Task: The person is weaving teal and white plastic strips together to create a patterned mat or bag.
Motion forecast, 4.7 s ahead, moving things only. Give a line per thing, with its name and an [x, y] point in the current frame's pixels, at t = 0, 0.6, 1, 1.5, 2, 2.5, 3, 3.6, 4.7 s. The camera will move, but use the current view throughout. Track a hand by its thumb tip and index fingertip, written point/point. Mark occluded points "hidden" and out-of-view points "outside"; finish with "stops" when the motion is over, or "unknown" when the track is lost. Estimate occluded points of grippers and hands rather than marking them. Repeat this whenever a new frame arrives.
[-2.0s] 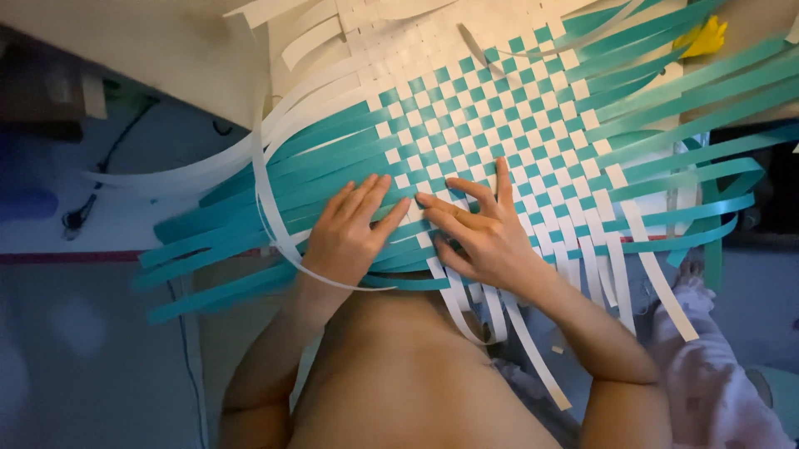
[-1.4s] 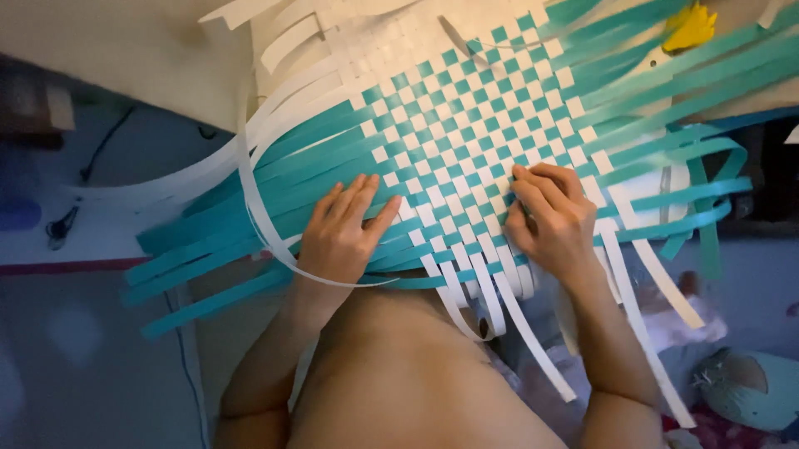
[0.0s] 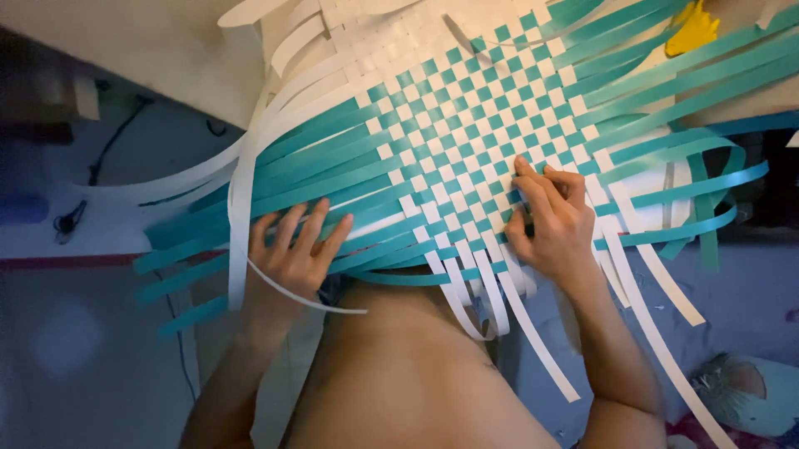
left hand: [320, 226]/[349, 215] [264, 274]/[293, 231] [436, 222]/[450, 204] [411, 231]/[420, 214] [409, 230]/[420, 212] [422, 231]/[429, 212] [502, 262]/[516, 226] [501, 259]/[521, 229] [499, 252]/[523, 220]
right hand: [515, 206]/[515, 184] [522, 207]/[515, 181] [515, 209]/[515, 184] [514, 208]/[514, 184] [512, 220]/[502, 208] [517, 209]/[516, 198] [526, 218]/[521, 197] [547, 203]/[540, 179] [557, 215]/[541, 181]

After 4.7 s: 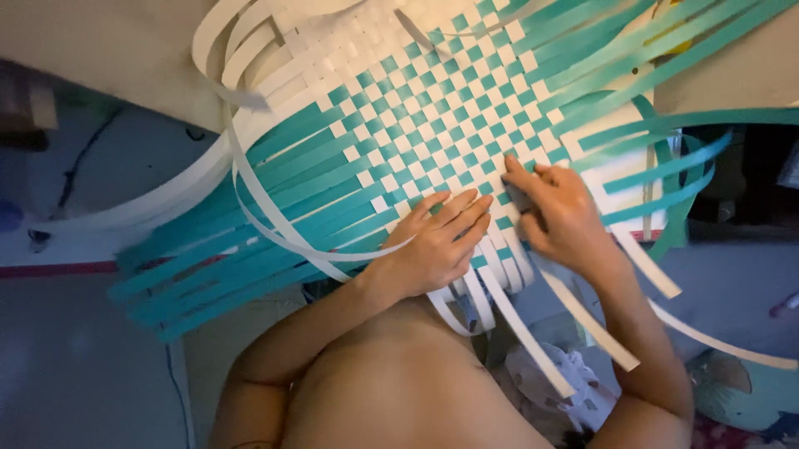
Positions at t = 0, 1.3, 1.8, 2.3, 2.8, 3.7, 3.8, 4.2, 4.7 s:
teal and white woven mat: [449, 127] [445, 130] [439, 129] [438, 126] [436, 124] stops
left hand: [472, 245]/[492, 211] [438, 196]/[434, 172] [336, 201]/[345, 171] [339, 206]/[358, 183] [334, 206]/[360, 191] [337, 187]/[375, 182] [343, 186]/[378, 180] [346, 191]/[373, 183] [352, 218]/[381, 206]
right hand: [528, 204]/[509, 170] [400, 126]/[391, 116] [387, 117]/[359, 105] [386, 123]/[359, 110] [377, 138]/[338, 105] [371, 143]/[333, 109] [368, 143]/[325, 111] [358, 137]/[318, 99] [358, 137]/[321, 105]

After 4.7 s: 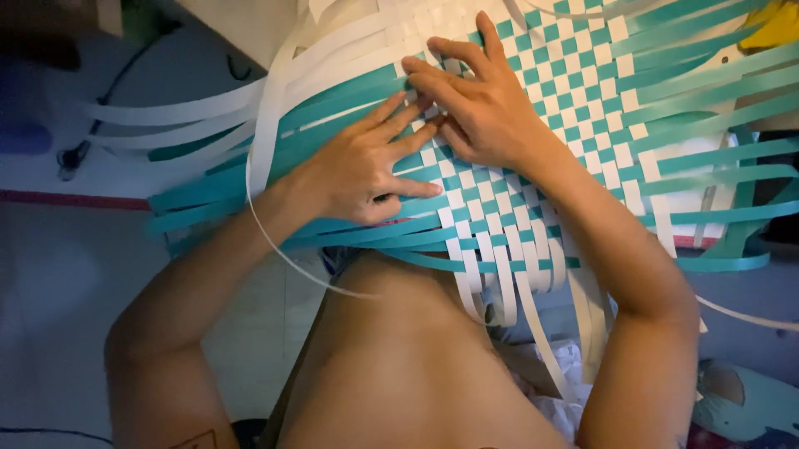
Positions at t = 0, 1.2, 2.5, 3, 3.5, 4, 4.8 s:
right hand: [432, 115]/[405, 73] [478, 229]/[466, 200] [471, 211]/[456, 179] [463, 207]/[440, 178] [473, 207]/[459, 183] [469, 208]/[452, 200] [488, 206]/[465, 198]

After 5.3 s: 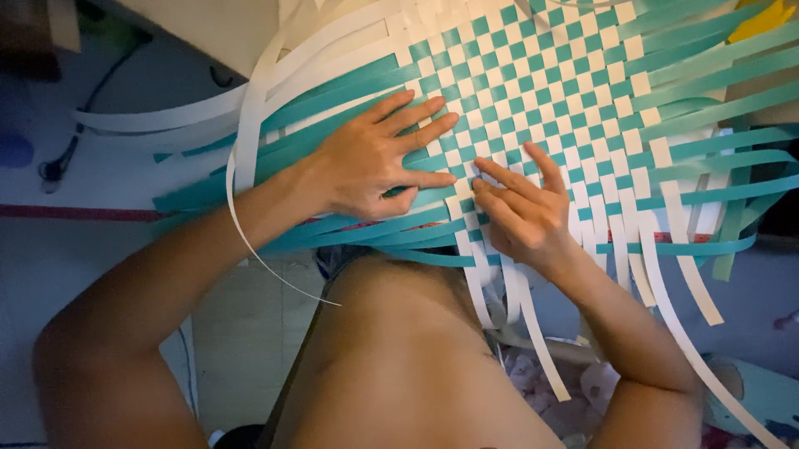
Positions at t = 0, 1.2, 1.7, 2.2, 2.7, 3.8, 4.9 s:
left hand: [421, 190]/[455, 184] [432, 197]/[464, 198] [430, 199]/[463, 202] [422, 207]/[458, 203] [424, 205]/[464, 206] [426, 203]/[465, 203] [427, 227]/[468, 197]
right hand: [488, 194]/[472, 199] [478, 222]/[454, 225] [479, 216]/[458, 215] [498, 213]/[478, 213] [510, 215]/[483, 212] [500, 235]/[475, 236] [517, 225]/[511, 213]

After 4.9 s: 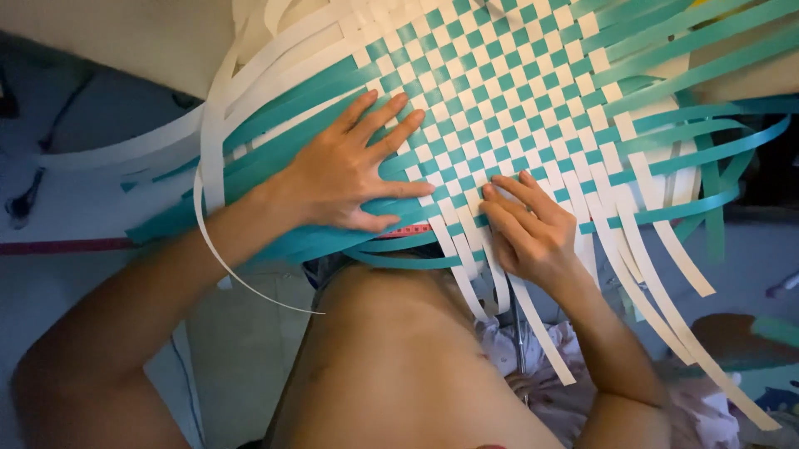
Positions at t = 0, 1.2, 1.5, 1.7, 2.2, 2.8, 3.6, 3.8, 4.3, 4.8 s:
teal and white woven mat: [489, 100] [494, 100] [495, 98] [496, 100] [496, 102] [497, 99] [500, 102] [499, 105] [506, 104] [506, 105]
left hand: [403, 223]/[438, 189] [452, 219]/[492, 190] [456, 223]/[495, 190] [455, 230]/[493, 191] [453, 229]/[493, 190] [464, 225]/[499, 188] [485, 223]/[529, 201] [488, 220]/[529, 203] [493, 221]/[534, 199] [492, 220]/[534, 198]
right hand: [489, 212]/[483, 201] [520, 231]/[509, 220] [535, 231]/[508, 211] [527, 234]/[508, 207] [555, 227]/[539, 197] [537, 230]/[529, 198] [564, 282]/[550, 258] [558, 271]/[543, 242] [610, 276]/[606, 242] [606, 267]/[598, 238]

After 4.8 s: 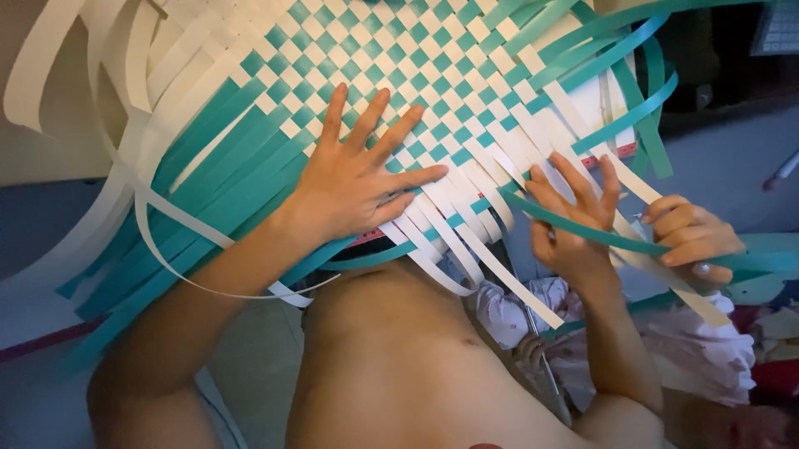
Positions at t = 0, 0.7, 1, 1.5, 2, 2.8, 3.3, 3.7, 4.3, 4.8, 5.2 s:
left hand: [419, 197]/[449, 164] [419, 197]/[447, 168] [416, 200]/[448, 167] [418, 200]/[448, 169] [439, 213]/[464, 155] [443, 205]/[471, 147] [444, 205]/[470, 146] [444, 205]/[470, 145] [446, 206]/[471, 146] [447, 205]/[474, 134] [459, 197]/[479, 125]
right hand: [547, 207]/[531, 181] [504, 195]/[498, 153] [499, 197]/[483, 175] [496, 198]/[477, 173] [483, 205]/[470, 179] [494, 205]/[475, 176] [505, 203]/[496, 167] [487, 209]/[483, 181] [487, 201]/[488, 160] [489, 186]/[491, 150] [479, 181]/[487, 137]

